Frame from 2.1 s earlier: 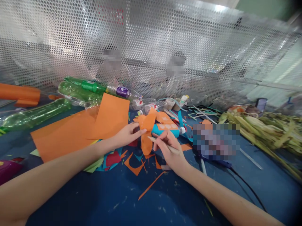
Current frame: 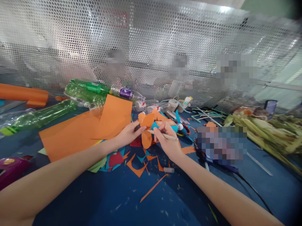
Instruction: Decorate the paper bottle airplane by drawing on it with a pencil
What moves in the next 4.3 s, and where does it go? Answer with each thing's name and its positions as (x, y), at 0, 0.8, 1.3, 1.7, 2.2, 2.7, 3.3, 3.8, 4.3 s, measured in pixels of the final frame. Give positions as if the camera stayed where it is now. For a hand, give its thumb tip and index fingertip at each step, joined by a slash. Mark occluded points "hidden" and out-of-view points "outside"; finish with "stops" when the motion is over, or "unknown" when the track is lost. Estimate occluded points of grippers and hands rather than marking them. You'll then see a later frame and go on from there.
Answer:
left hand: (146, 127)/(146, 128) (146, 127)/(147, 128) (146, 127)/(146, 128) (146, 127)/(148, 127) (143, 123)/(145, 120) (143, 124)/(145, 120) (144, 127)/(148, 125) stops

